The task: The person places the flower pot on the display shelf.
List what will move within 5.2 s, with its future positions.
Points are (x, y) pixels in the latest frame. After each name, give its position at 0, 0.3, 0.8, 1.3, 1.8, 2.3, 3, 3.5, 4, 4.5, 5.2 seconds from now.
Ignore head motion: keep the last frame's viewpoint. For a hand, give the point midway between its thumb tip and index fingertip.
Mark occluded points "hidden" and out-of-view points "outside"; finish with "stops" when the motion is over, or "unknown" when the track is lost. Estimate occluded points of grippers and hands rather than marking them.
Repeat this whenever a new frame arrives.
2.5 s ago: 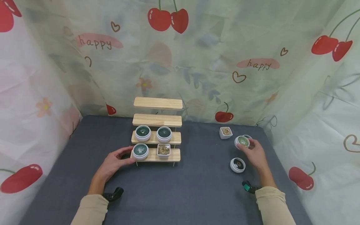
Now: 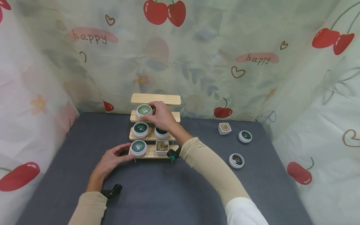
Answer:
round white pot with black inside: (236, 161) (236, 161) (236, 161) (236, 161) (236, 161) (236, 161) (236, 161) (236, 161) (236, 161) (236, 161) (231, 151)
right hand: (145, 112) (145, 110) (147, 110) (162, 110) (185, 115) (212, 119) (236, 132) (235, 144) (231, 152) (231, 156) (226, 147)

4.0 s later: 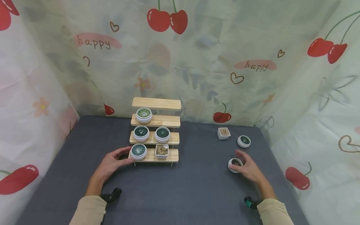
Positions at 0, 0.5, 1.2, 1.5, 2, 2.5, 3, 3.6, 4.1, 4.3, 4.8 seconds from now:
round white pot with black inside: (235, 165) (235, 165) (231, 155) (222, 147) (209, 133) (194, 123) (179, 116) (166, 115) stops
right hand: (230, 156) (230, 160) (225, 151) (218, 143) (207, 131) (192, 122) (179, 116) (167, 114) (165, 115) (166, 115) (175, 113)

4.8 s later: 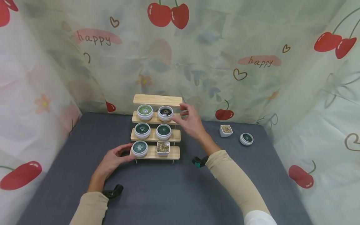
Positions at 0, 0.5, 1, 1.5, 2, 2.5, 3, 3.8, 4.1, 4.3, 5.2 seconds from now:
square white pot with pebbles: (226, 131) (226, 131) (226, 131) (226, 131) (226, 130) (226, 130) (225, 129) (218, 110) (208, 103) (200, 102) (165, 92)
right hand: (176, 111) (194, 112) (212, 118) (221, 121) (224, 128) (224, 129) (224, 126) (216, 109) (207, 103) (200, 101) (166, 92)

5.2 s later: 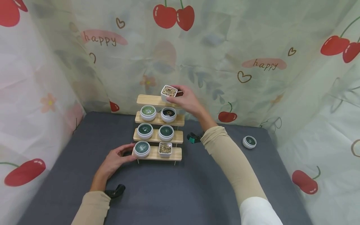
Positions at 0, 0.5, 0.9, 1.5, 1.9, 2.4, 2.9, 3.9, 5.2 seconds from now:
square white pot with pebbles: (169, 93) (156, 91) (153, 92) stops
right hand: (169, 93) (157, 91) (154, 92) (152, 90) (155, 90) (173, 93) (191, 102) (233, 127) (247, 138)

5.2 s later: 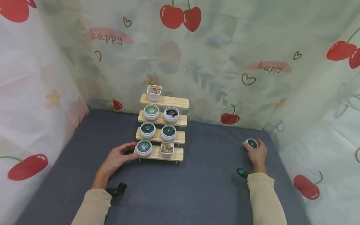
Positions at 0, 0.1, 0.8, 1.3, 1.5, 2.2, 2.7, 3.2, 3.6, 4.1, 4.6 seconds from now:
round white pot with dark green inside: (252, 144) (252, 144) (250, 139) (245, 129) (242, 124) (224, 109) (210, 100) (189, 95) (179, 93) (176, 95) (176, 95)
right hand: (249, 141) (249, 142) (248, 137) (241, 127) (237, 122) (221, 108) (208, 99) (188, 95) (178, 93) stops

